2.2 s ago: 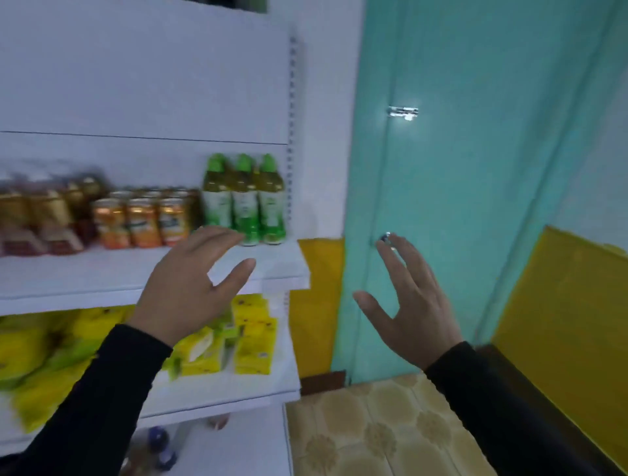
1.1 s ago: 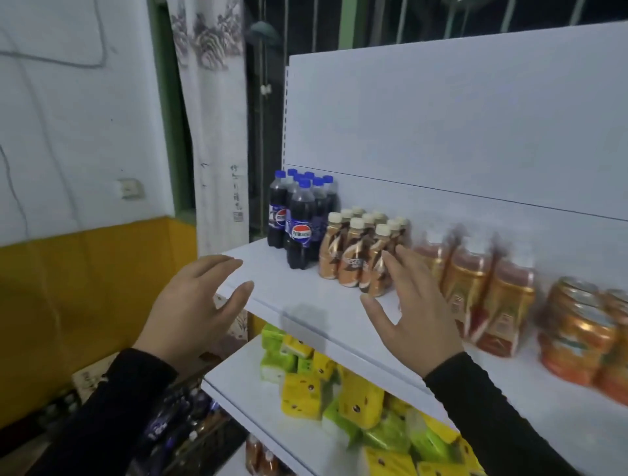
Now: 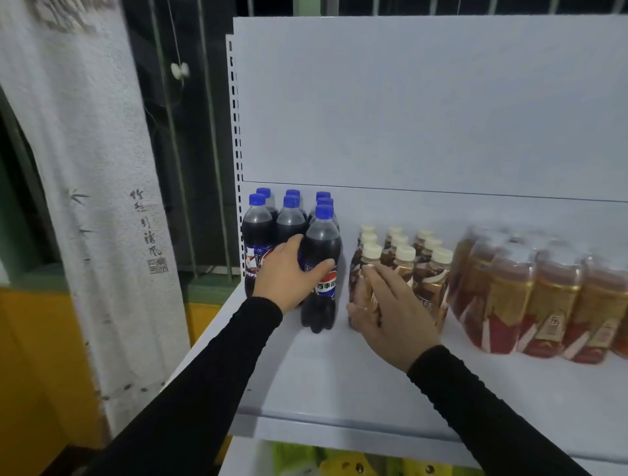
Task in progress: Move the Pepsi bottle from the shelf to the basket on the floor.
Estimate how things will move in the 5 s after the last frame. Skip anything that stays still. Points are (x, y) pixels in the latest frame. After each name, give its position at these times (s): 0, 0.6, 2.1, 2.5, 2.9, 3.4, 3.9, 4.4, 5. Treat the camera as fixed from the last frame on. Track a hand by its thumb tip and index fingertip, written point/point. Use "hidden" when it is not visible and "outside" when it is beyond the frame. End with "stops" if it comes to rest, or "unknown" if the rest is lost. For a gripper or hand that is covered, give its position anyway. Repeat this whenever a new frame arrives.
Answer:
Pepsi bottle with blue cap: (320, 270) (301, 272) (277, 282) (279, 276) (275, 268) (273, 266) (271, 268) (274, 259) (247, 249)
left hand: (332, 262)/(312, 244) (297, 246)/(283, 246) (265, 239)/(255, 233) (260, 232)/(257, 223) (256, 226)/(249, 221) (248, 226)/(245, 229) (248, 227)/(247, 226) (269, 237)/(255, 206) (236, 222)/(228, 215)
right hand: (352, 303)/(368, 272) (293, 323)/(325, 273) (279, 335)/(298, 290) (294, 322)/(308, 289) (289, 326)/(313, 283) (285, 323)/(312, 280) (298, 310)/(312, 287) (292, 307)/(301, 286) (249, 317)/(275, 250)

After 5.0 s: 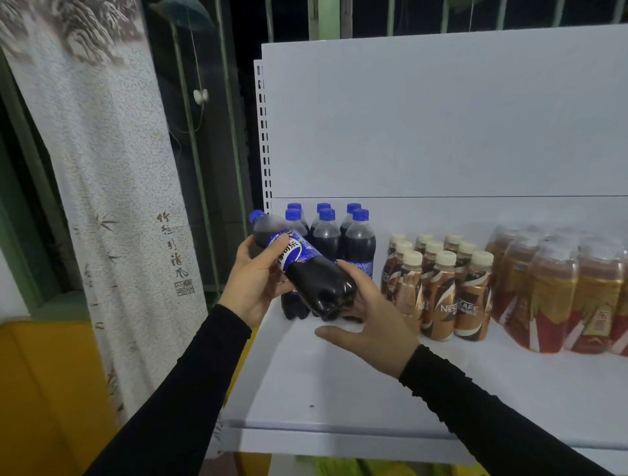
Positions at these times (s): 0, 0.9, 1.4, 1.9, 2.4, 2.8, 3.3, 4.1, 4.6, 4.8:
Pepsi bottle with blue cap: (302, 263) (294, 268) (296, 262) (336, 294) (335, 289) (388, 307) outside hidden hidden hidden
left hand: (287, 237)/(272, 231) (272, 243)/(285, 257) (300, 264)/(273, 212) (352, 321)/(356, 257) (325, 271)/(315, 240) (353, 258)/(364, 255) outside unknown
right hand: (312, 331)/(332, 262) (291, 297)/(307, 246) (303, 312)/(308, 285) (327, 325)/(340, 291) (341, 339)/(347, 301) (406, 363)/(423, 317) outside unknown

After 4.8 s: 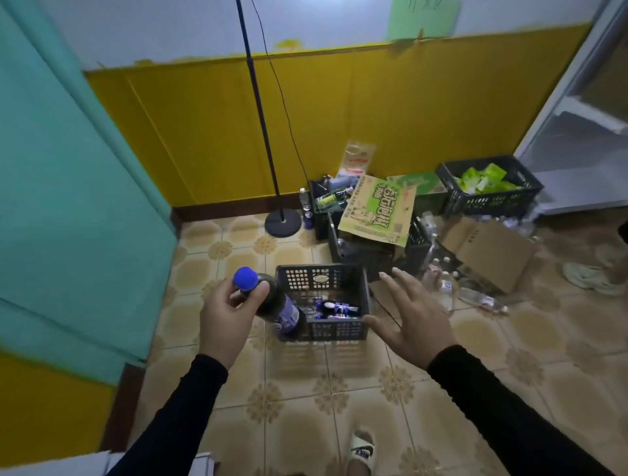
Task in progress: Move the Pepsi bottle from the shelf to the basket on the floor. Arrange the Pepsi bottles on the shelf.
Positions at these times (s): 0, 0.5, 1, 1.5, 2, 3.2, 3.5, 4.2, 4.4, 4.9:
Pepsi bottle with blue cap: (274, 304) (297, 238) (321, 273) (334, 291) (335, 294) (320, 253) (320, 253) hidden hidden hidden
left hand: (264, 286)/(260, 283) (289, 222)/(285, 225) (309, 264)/(308, 268) (320, 284)/(319, 286) (318, 292)/(315, 297) (307, 238)/(301, 238) (273, 172)/(266, 171) (72, 208)/(15, 217) outside unknown
right hand: (367, 316)/(382, 280) (343, 268)/(355, 257) (340, 300)/(346, 292) (341, 312)/(349, 308) (342, 313)/(349, 309) (326, 249)/(335, 243) (298, 174)/(309, 167) (175, 153)/(146, 111) (32, 285)/outside unknown

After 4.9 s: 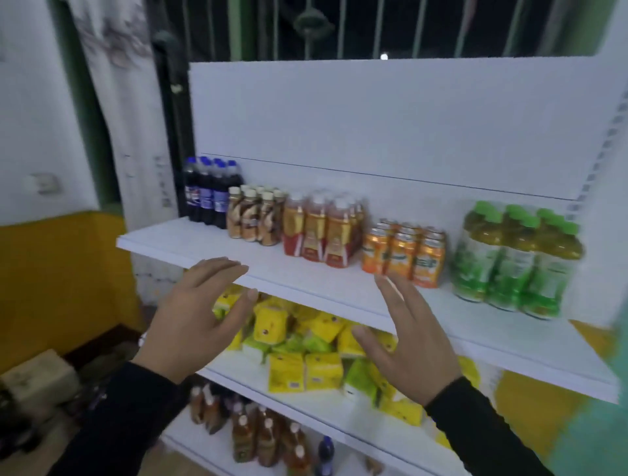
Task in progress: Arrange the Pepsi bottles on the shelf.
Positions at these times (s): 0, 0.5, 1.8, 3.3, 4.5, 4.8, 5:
Pepsi bottle with blue cap: (192, 190) (192, 190) (192, 190) (178, 186) stops
left hand: (253, 293)/(248, 272) (161, 249)/(155, 233) (183, 182)/(183, 173) (174, 174)/(177, 169) stops
right hand: (358, 322)/(377, 276) (222, 251)/(235, 225) (188, 190)/(201, 173) (160, 194)/(171, 188) (168, 202)/(179, 200) (165, 204)/(179, 196) (165, 199)/(175, 196)

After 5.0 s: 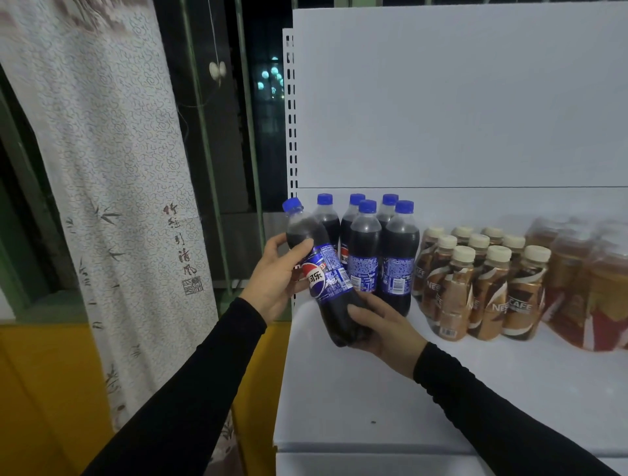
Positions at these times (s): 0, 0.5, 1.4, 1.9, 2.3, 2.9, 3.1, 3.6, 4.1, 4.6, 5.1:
Pepsi bottle with blue cap: (323, 273) (320, 273) (322, 276) (319, 277) (317, 276) (314, 269) (311, 268) (317, 270) (316, 272) (314, 260) (337, 280)
left hand: (309, 241)/(297, 235) (312, 242)/(300, 236) (309, 245)/(296, 236) (306, 242)/(294, 233) (307, 241)/(290, 233) (332, 265)/(289, 225) (325, 262)/(283, 225) (304, 246)/(308, 256) (302, 250)/(308, 265) (326, 275)/(298, 216) (340, 300)/(339, 243)
right hand: (347, 312)/(339, 295) (339, 316)/(342, 289) (338, 315)/(335, 298) (339, 321)/(335, 298) (333, 323)/(339, 295) (343, 306)/(335, 287) (339, 300)/(337, 279) (306, 301)/(327, 251) (307, 298)/(320, 250) (317, 304)/(319, 268) (331, 318)/(339, 280)

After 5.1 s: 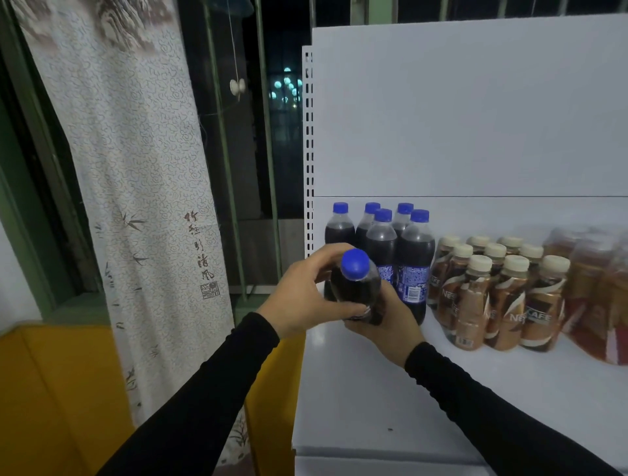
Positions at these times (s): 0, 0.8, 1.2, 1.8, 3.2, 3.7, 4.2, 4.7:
Pepsi bottle with blue cap: (354, 287) (349, 282) (347, 272) stops
Pepsi bottle with blue cap: (380, 265) (380, 265) (380, 265) (380, 265) (392, 260) (388, 269) (364, 286) (360, 278)
left hand: (357, 307)/(357, 251) (362, 274)/(347, 230) (360, 254)/(342, 220) (360, 250)/(339, 225) (396, 196)/(384, 196) (395, 184)/(377, 177) (363, 276)/(356, 253) (359, 261)/(336, 245)
right hand: (347, 324)/(355, 287) (341, 331)/(349, 292) (370, 345)/(381, 304) (386, 354)/(397, 316) (398, 312)/(405, 291) (368, 323)/(382, 282) (361, 336)/(362, 297) (352, 334)/(370, 290)

